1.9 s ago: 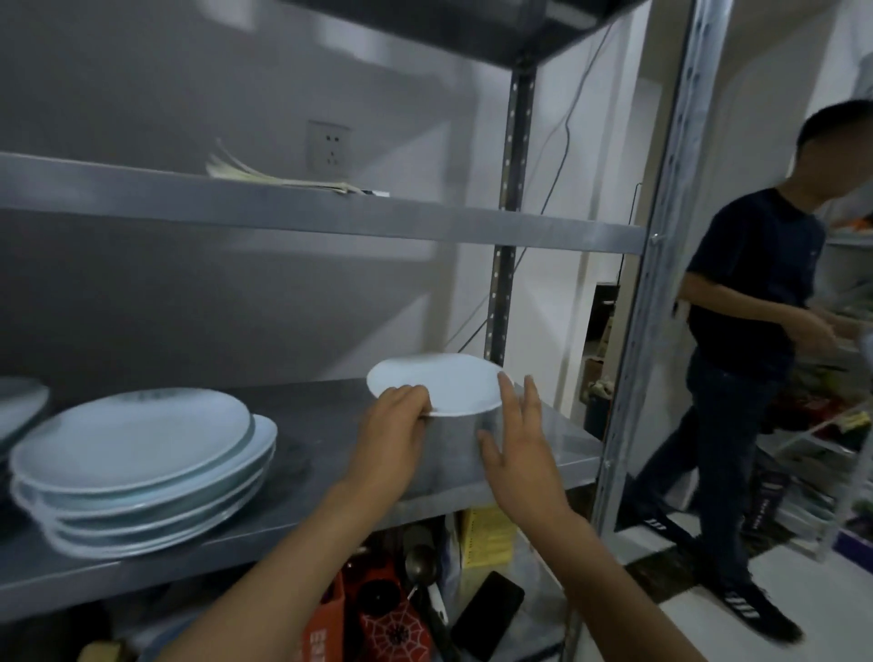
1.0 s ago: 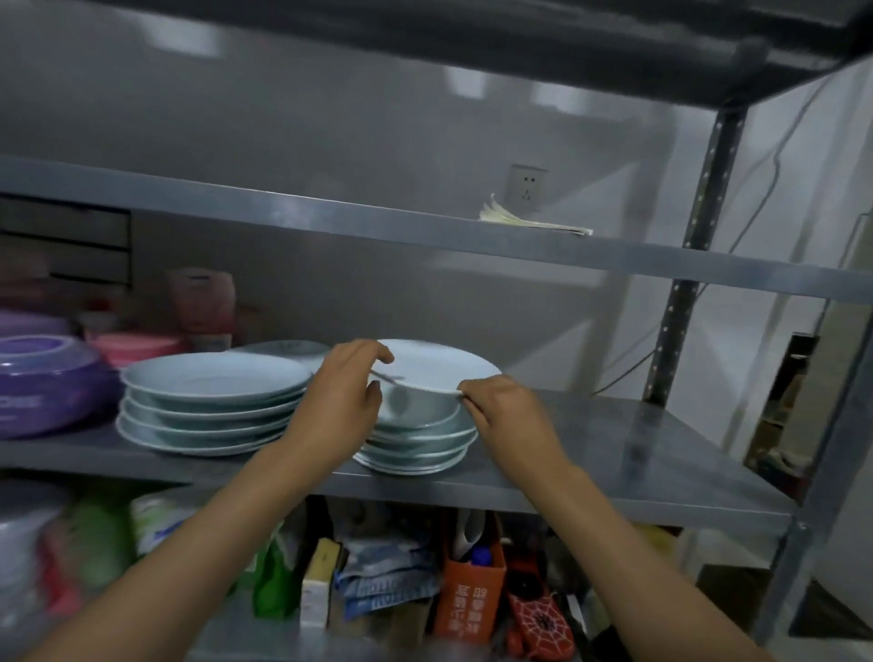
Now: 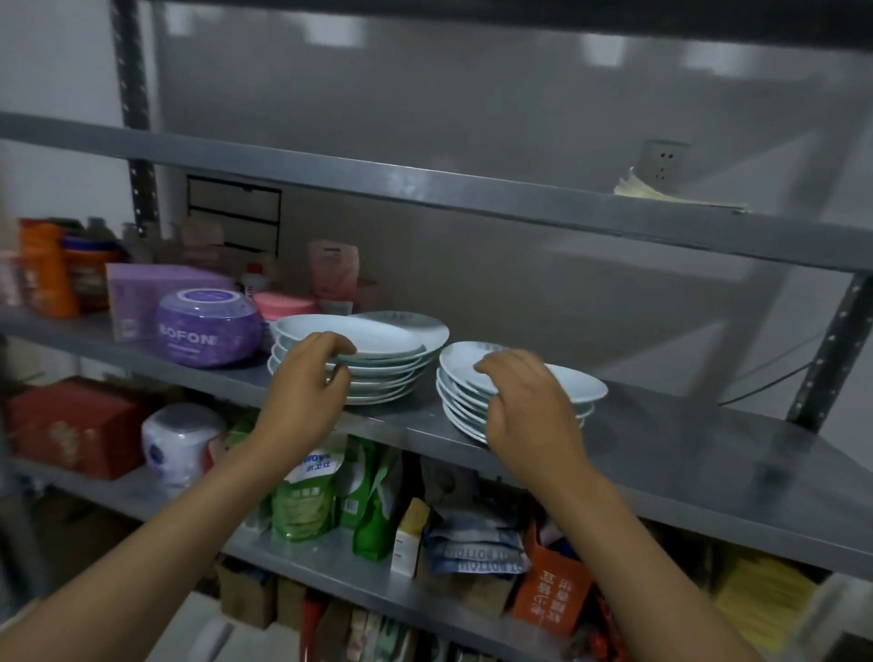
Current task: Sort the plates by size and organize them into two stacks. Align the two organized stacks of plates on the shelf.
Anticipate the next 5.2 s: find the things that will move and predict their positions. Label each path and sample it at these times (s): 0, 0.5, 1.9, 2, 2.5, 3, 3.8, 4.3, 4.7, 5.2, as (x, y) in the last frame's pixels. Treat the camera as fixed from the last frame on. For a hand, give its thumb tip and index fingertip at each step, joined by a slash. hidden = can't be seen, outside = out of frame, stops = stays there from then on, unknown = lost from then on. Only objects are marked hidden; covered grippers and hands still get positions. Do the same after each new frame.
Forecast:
left hand: (339, 362)/(354, 349) (244, 367)/(267, 370) (262, 328)/(289, 332) (263, 321)/(293, 329) (276, 302)/(283, 306) (290, 321)/(301, 325) (283, 318)/(296, 320) (288, 326)/(301, 328) (297, 334)/(296, 326) (295, 327)/(290, 315)
right hand: (508, 401)/(483, 370) (391, 410)/(402, 375) (390, 405)/(392, 383) (387, 408)/(398, 381) (391, 397)/(419, 341) (398, 404)/(410, 358) (388, 403)/(386, 384) (382, 393)/(418, 349) (388, 391)/(416, 362) (382, 395)/(395, 345)

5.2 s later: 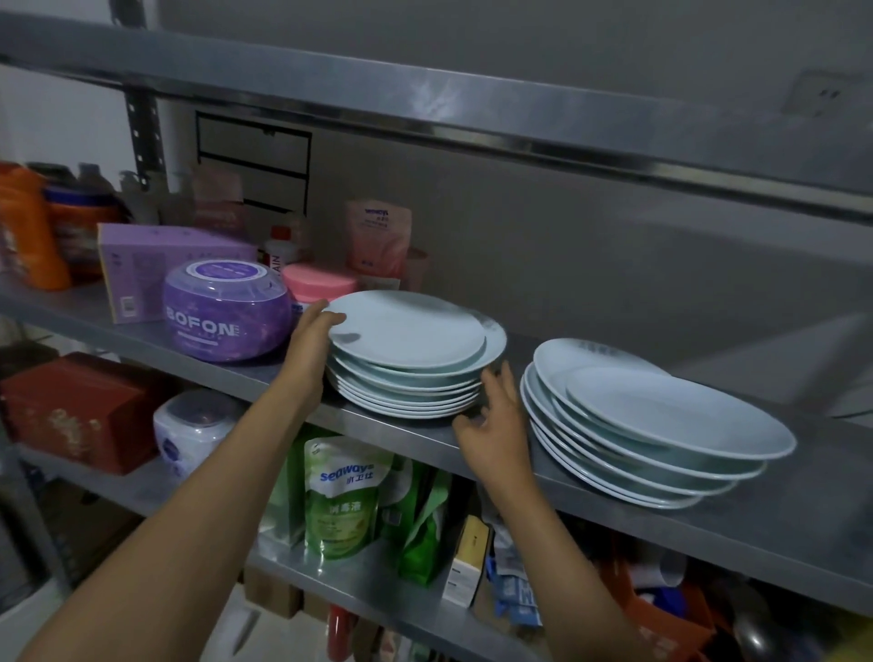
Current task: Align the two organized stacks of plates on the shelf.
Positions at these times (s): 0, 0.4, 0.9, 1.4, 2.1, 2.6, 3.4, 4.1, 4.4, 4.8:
small white plate: (679, 414) (679, 414) (679, 414) (679, 414) (679, 414) (677, 409) (676, 404) (649, 398) (627, 395) (650, 406)
left hand: (341, 317)/(331, 298) (342, 341)/(352, 316) (355, 325)/(361, 332) (357, 335)/(334, 310) (555, 399)/(519, 363) (528, 375)/(563, 385) (521, 376)/(532, 390) (559, 375)/(561, 343) (553, 361)/(578, 371) (573, 349)/(585, 371)
right hand: (456, 412)/(475, 347) (452, 411)/(478, 345) (455, 405)/(476, 349) (463, 422)/(483, 354) (787, 518)/(805, 448) (703, 515)/(702, 458) (744, 486)/(721, 457) (725, 388)/(722, 376) (695, 402)/(686, 388) (732, 406)/(703, 407)

